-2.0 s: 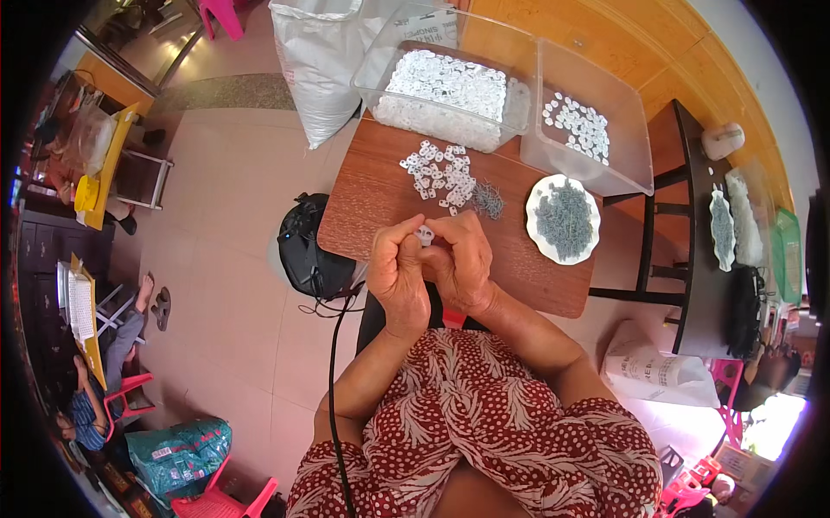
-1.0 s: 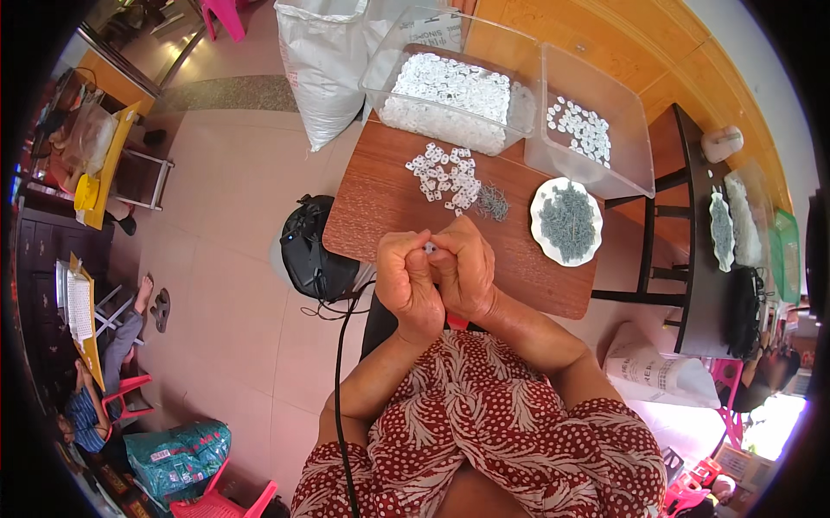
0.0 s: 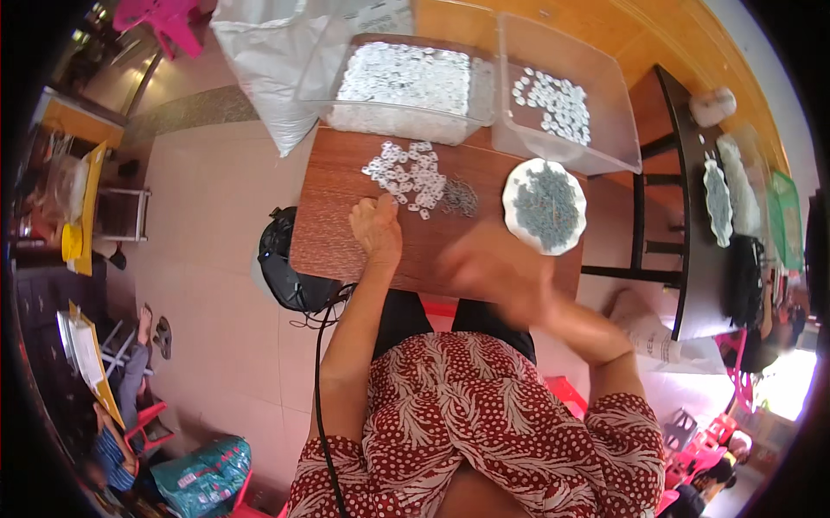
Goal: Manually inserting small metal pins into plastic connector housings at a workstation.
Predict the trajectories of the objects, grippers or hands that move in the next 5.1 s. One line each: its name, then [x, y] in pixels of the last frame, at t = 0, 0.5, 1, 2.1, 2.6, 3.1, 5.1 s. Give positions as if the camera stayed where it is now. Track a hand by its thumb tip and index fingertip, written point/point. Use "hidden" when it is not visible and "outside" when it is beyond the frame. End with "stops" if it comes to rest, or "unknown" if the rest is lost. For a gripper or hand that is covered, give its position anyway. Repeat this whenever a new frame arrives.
small white plastic connector piece: hidden hidden [403, 232] [407, 243] stops
left hand: [394, 208]/[392, 196] [395, 218]/[392, 214] [403, 233]/[403, 233] [409, 246]/[408, 244] stops
right hand: [463, 281]/[460, 274] outside [422, 307]/[418, 298] [456, 220]/[451, 213] [447, 215]/[443, 209] [452, 217]/[448, 214] [476, 231]/[471, 224]

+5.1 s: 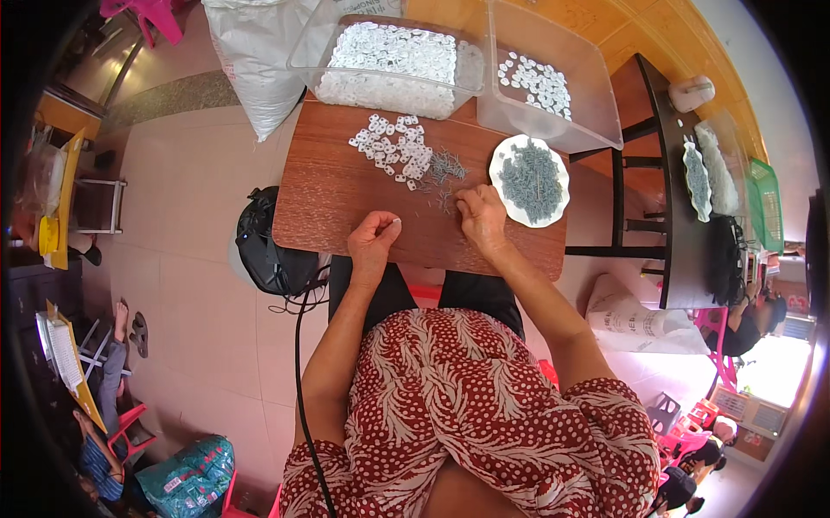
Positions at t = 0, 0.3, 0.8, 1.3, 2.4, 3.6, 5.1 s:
small white plastic connector piece: [396, 220] [398, 214] [393, 213] [385, 226] [391, 228] [385, 227] [382, 232]
small metal pin: hidden hidden hidden [410, 219] [400, 228] [392, 227] [388, 230]
left hand: [398, 224]/[396, 220] [399, 216]/[397, 215] [394, 215]/[393, 214] [384, 226]/[384, 224] [393, 229]/[393, 227] [385, 227]/[386, 225] [380, 231]/[382, 226]
right hand: [463, 204]/[459, 197] [447, 218]/[447, 212] [409, 223]/[409, 219] [413, 219]/[413, 216] [406, 226]/[407, 215] [399, 228]/[399, 215] [393, 233]/[391, 226]

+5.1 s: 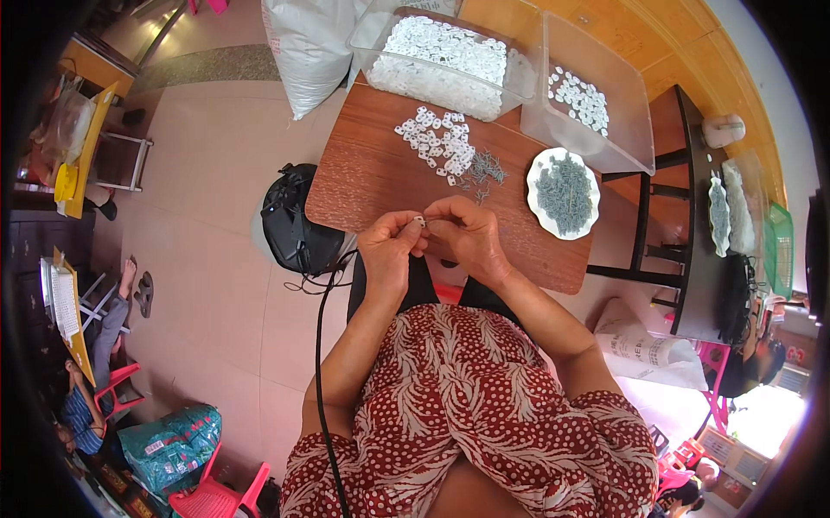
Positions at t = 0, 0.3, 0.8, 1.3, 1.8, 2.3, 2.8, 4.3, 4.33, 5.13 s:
white plastic connector housing: hidden hidden hidden hidden hidden hidden [441, 190] [426, 209] stops
right hand: [431, 224]/[431, 217] [433, 222]/[434, 217] [430, 222]/[433, 220] [422, 221]/[426, 220] [470, 177]/[466, 169] [454, 166]/[447, 160] [444, 187]/[441, 185] [434, 213]/[428, 203] stops

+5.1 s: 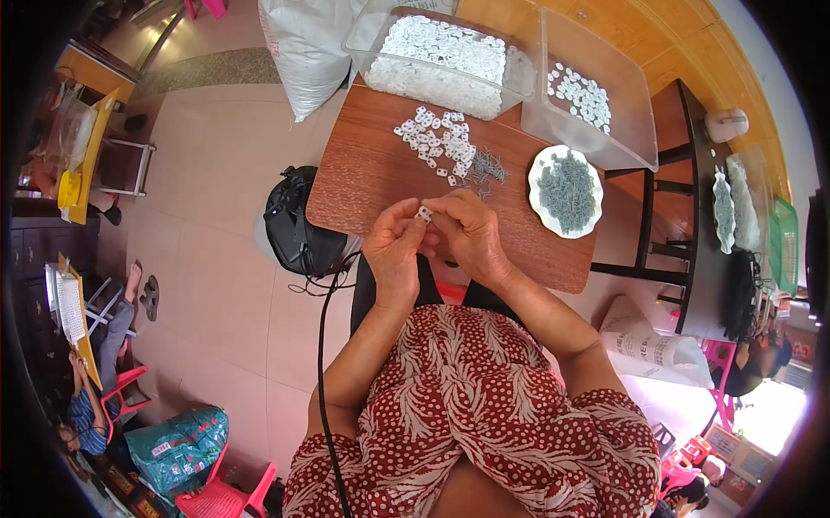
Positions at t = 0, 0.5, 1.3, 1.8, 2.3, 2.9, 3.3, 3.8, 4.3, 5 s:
small white plastic connector piece: [423, 216] [420, 214] [415, 208] [415, 214] [416, 217] [419, 207] [498, 165] hidden hidden hidden
white plastic connector housing: [425, 212] [421, 212] [417, 209] [415, 214] [418, 217] [419, 207] [498, 165] hidden hidden hidden
left hand: [417, 215]/[422, 208] [412, 209]/[415, 203] [409, 210]/[410, 195] [401, 218]/[407, 204] [405, 221]/[409, 209] [409, 206]/[416, 202] [416, 184]/[417, 174] [432, 176]/[439, 165] [450, 188]/[453, 178] [434, 196]/[432, 196]
right hand: [438, 215]/[431, 204] [429, 224]/[425, 203] [425, 219]/[424, 198] [421, 223]/[422, 201] [418, 223]/[426, 203] [422, 209]/[426, 198] [506, 169]/[505, 166] [577, 141]/[581, 126] [526, 178]/[527, 172] [463, 209]/[465, 203]

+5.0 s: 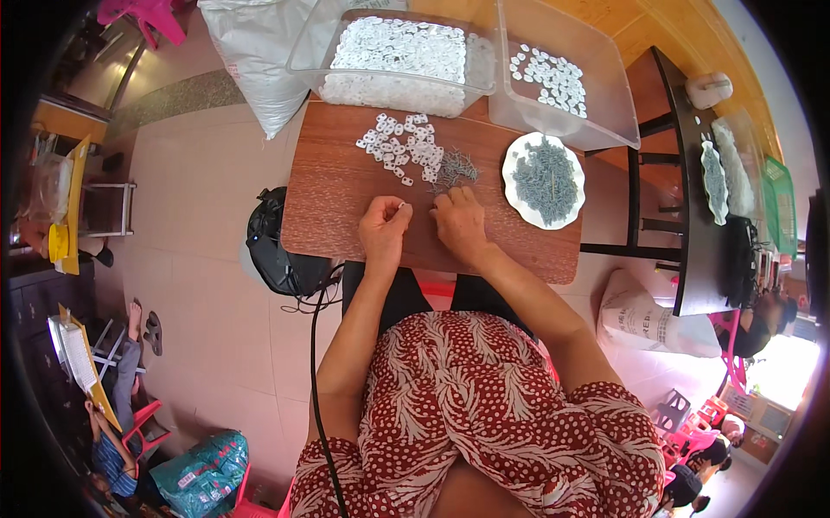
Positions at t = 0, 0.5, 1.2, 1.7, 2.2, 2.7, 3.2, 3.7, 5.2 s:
small white plastic connector piece: [402, 205] [400, 230] [400, 242] [398, 245] [394, 240] [393, 239] [385, 230] [386, 229] [394, 230]
small metal pin: hidden [426, 224] [408, 240] [405, 241] [400, 237] [398, 237] [393, 226] [392, 225] [399, 229]
left hand: [406, 205]/[404, 205] [400, 231]/[401, 230] [404, 244]/[404, 239] [400, 245]/[401, 244] [397, 241]/[400, 239] [394, 237]/[398, 236] [385, 229]/[390, 227] stops
right hand: [438, 213]/[440, 207] [429, 228]/[430, 223] [414, 245]/[414, 232] [411, 243]/[411, 233] [405, 238]/[407, 232] [407, 235]/[407, 231] [391, 232]/[398, 230] [448, 161]/[441, 154] [409, 216]/[406, 217]

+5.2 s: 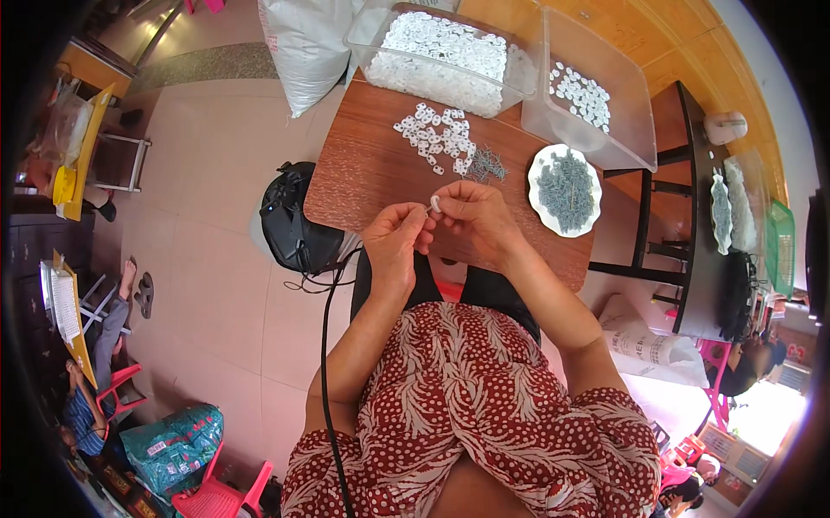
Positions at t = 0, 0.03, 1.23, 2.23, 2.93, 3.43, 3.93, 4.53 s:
white plastic connector housing: [436, 203] [434, 203] [423, 206] [423, 206] [420, 205] [419, 207] stops
left hand: [419, 209]/[423, 208] [419, 209]/[423, 208] [414, 210]/[420, 210] [416, 209]/[421, 209] [415, 208]/[419, 211] [415, 209]/[418, 209] [412, 214]/[415, 200] [409, 216]/[408, 196]
right hand: [441, 200]/[437, 200] [440, 200]/[437, 200] [430, 205]/[427, 207] [432, 203]/[431, 205] [433, 201]/[425, 202] stops

